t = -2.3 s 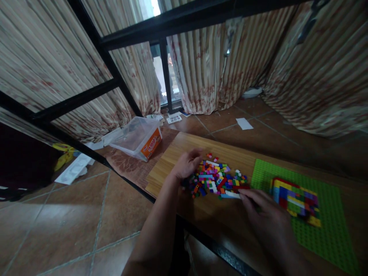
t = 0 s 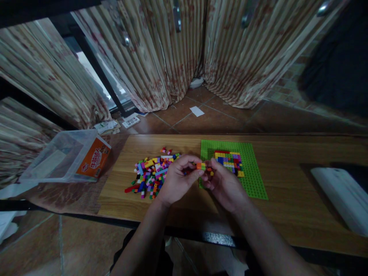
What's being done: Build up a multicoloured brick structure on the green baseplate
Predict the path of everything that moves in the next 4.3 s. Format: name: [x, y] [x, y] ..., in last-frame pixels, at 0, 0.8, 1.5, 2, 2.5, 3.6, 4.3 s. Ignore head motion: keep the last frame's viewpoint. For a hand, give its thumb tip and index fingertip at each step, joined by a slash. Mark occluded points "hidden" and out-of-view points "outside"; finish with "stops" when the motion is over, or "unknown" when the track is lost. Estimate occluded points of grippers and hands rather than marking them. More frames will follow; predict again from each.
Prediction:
small yellow and green brick piece: hidden hidden [200, 171] [187, 172] hidden [199, 167] [199, 167]
left hand: [206, 172]/[203, 166] [207, 172]/[204, 166] [181, 170]/[182, 168] [179, 177]/[184, 176] [185, 173]/[187, 169] [197, 172]/[199, 173] [202, 172]/[200, 168]
right hand: [209, 161]/[205, 166] [206, 166]/[206, 166] [197, 172]/[194, 170] [186, 173]/[184, 165] [193, 170]/[190, 160] [200, 170]/[197, 168] [200, 166]/[202, 171]

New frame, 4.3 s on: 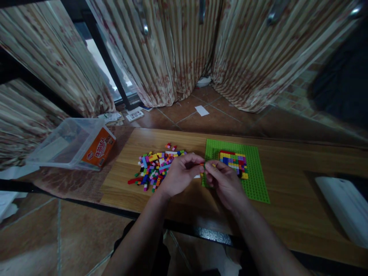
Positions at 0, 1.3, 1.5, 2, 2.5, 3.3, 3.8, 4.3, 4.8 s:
left hand: [208, 169]/[206, 165] [178, 165]/[185, 164] [156, 160]/[165, 153] [158, 157]/[163, 157] [197, 162]/[198, 159] [202, 166]/[203, 161] [203, 164]/[202, 164] [200, 163]/[200, 161] [207, 167]/[206, 162]
right hand: [206, 164]/[207, 169] [191, 168]/[185, 164] [192, 169]/[187, 166] [198, 168]/[193, 166] [197, 170]/[199, 158] [204, 168]/[203, 159] [203, 169]/[201, 167] [212, 162]/[209, 162] [205, 162]/[202, 160]

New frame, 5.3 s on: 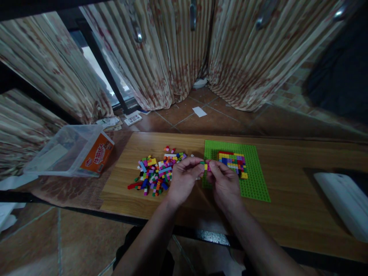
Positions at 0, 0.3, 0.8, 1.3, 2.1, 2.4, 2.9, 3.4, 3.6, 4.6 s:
left hand: [207, 167]/[204, 163] [205, 165]/[202, 162] [206, 167]/[205, 164] [183, 171]/[188, 170] [174, 170]/[178, 163] [178, 173]/[183, 166] [184, 167]/[187, 163] [162, 167]/[170, 162] [147, 168]/[153, 160] [185, 160]/[187, 162]
right hand: [209, 161]/[207, 164] [212, 163]/[209, 163] [205, 164]/[206, 169] [203, 161]/[203, 157] [201, 161]/[197, 158] [196, 171]/[193, 169] [199, 170]/[195, 169] [197, 175]/[194, 173] [196, 175]/[194, 173] [198, 169]/[197, 164]

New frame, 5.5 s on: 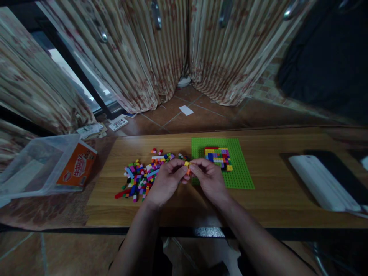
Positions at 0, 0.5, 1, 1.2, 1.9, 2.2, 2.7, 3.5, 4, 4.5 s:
small yellow and orange brick cluster: [187, 166] [182, 161] [185, 162] [186, 162] [187, 163] [188, 163] [192, 164] [195, 168] [195, 168] [194, 173]
left hand: [193, 167]/[190, 171] [186, 164]/[184, 167] [190, 165]/[187, 167] [190, 165]/[187, 167] [192, 165]/[189, 166] [193, 166]/[190, 166] [198, 167]/[194, 166] [202, 174]/[197, 171] [201, 172]/[197, 175] [204, 181]/[196, 176]
right hand: [189, 165]/[189, 167] [219, 155]/[214, 153] [219, 170]/[217, 170] [219, 168]/[217, 170] [218, 168]/[216, 173] [218, 168]/[216, 174] [212, 169]/[208, 169] [197, 175]/[196, 176] [198, 174]/[197, 178] [199, 176]/[199, 179]

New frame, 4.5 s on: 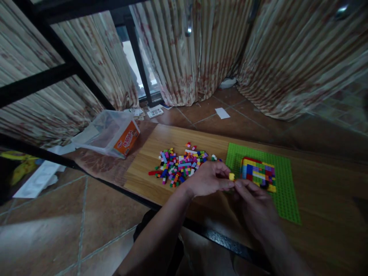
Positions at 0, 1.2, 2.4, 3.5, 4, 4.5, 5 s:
small blue brick: hidden hidden [182, 182] [238, 180] [263, 185] stops
left hand: [244, 188]/[231, 180] [184, 166]/[190, 165] [166, 148]/[169, 144] [239, 178]/[238, 179] [242, 180]/[241, 182] [240, 181]/[240, 183] [239, 181]/[240, 182]
right hand: [236, 182]/[233, 185] [211, 177]/[210, 173] [183, 184]/[184, 180] [238, 183]/[232, 179] [269, 188]/[267, 185] [266, 185]/[264, 184] [267, 184]/[267, 183]

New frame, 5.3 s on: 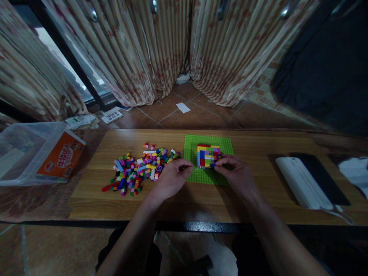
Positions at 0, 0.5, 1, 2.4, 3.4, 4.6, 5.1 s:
green baseplate with multicoloured brick structure: [209, 159] [209, 159] [209, 159] [215, 171] [213, 175] stops
long white brick: [166, 173] [166, 173] [166, 173] [166, 173] [167, 172] [180, 159] [208, 157]
left hand: [193, 170]/[195, 171] [193, 170]/[195, 171] [189, 168]/[191, 170] [196, 182]/[197, 182] [164, 175]/[162, 175] [183, 163]/[183, 162] [195, 168]/[196, 163]
right hand: [214, 165]/[216, 165] [214, 165]/[216, 165] [209, 165]/[213, 147] [214, 161]/[214, 152] [211, 164]/[210, 157] [197, 170]/[197, 155] [207, 166]/[208, 150]

